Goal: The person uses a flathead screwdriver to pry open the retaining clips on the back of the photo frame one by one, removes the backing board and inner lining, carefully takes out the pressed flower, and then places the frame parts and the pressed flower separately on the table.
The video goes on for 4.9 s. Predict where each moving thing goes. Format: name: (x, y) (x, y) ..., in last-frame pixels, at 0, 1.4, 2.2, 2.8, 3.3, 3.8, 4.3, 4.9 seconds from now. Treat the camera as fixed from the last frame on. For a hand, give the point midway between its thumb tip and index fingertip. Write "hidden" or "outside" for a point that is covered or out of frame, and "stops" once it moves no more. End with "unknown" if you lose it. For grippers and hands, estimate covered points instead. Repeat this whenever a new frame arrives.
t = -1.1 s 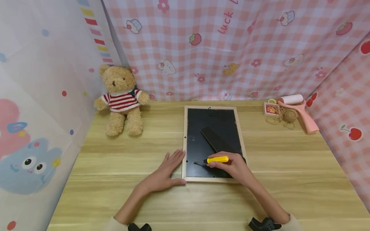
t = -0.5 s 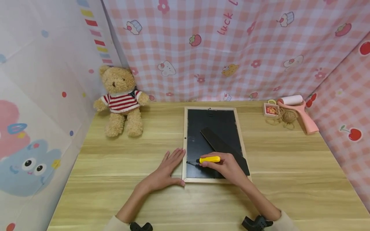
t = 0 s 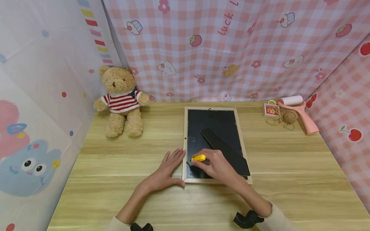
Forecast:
yellow-handled screwdriver: (197, 159) (218, 125) (243, 113) (259, 130) (258, 142) (261, 160) (263, 163) (229, 141)
left hand: (185, 165) (186, 165) (181, 163) (170, 158) (179, 154) (178, 138) (179, 134) (182, 142)
right hand: (192, 159) (210, 130) (235, 115) (251, 132) (254, 144) (255, 158) (255, 159) (224, 136)

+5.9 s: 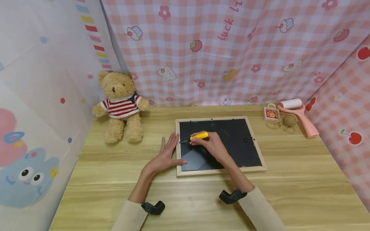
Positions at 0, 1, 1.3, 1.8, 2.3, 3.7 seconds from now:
yellow-handled screwdriver: (195, 137) (190, 132) (186, 133) (188, 130) (180, 134) (183, 126)
right hand: (191, 137) (184, 135) (182, 136) (182, 134) (178, 137) (182, 130)

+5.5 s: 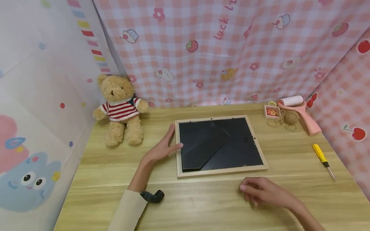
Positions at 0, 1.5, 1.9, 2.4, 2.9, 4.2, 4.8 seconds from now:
wooden photo frame: (219, 145) (212, 160) (214, 159) (213, 158) stops
black backing board with stand: (219, 144) (212, 159) (214, 158) (213, 157) stops
left hand: (178, 132) (177, 161) (182, 173) (182, 177) (183, 151) (182, 143) (182, 143)

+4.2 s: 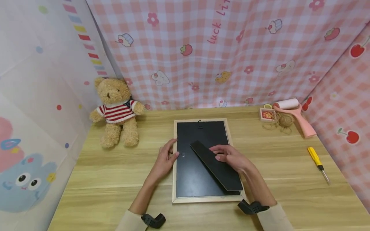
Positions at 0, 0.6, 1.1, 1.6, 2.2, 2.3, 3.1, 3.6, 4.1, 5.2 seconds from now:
black backing board with stand: (205, 158) (206, 158) (206, 157) (205, 157) (205, 156) (204, 153) (217, 151) (253, 163) (277, 175) (292, 173)
left hand: (178, 145) (178, 145) (178, 148) (178, 149) (177, 147) (176, 144) (186, 137) (220, 145) (245, 157) (266, 161)
right hand: (211, 152) (211, 152) (211, 151) (223, 144) (226, 146) (226, 143) (240, 144) (276, 155) (295, 167) (315, 162)

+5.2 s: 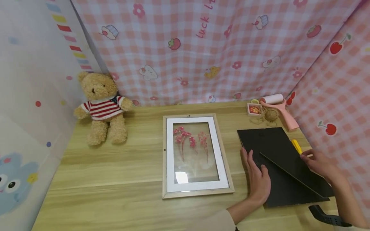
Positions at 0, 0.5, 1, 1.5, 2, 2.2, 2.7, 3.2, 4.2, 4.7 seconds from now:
left hand: (253, 154) (256, 156) (257, 157) (211, 135) (167, 137) (166, 142) stops

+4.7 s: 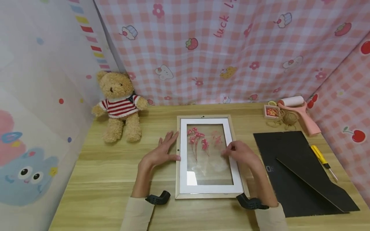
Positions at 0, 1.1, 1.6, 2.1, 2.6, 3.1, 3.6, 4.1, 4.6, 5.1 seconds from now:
pale pink pressed flower sprig: (218, 142) (240, 128) (255, 116) (255, 113) stops
right hand: (223, 151) (241, 136) (255, 124) (256, 120) (258, 121) (259, 121) (239, 124) (217, 139) (208, 152) (207, 153)

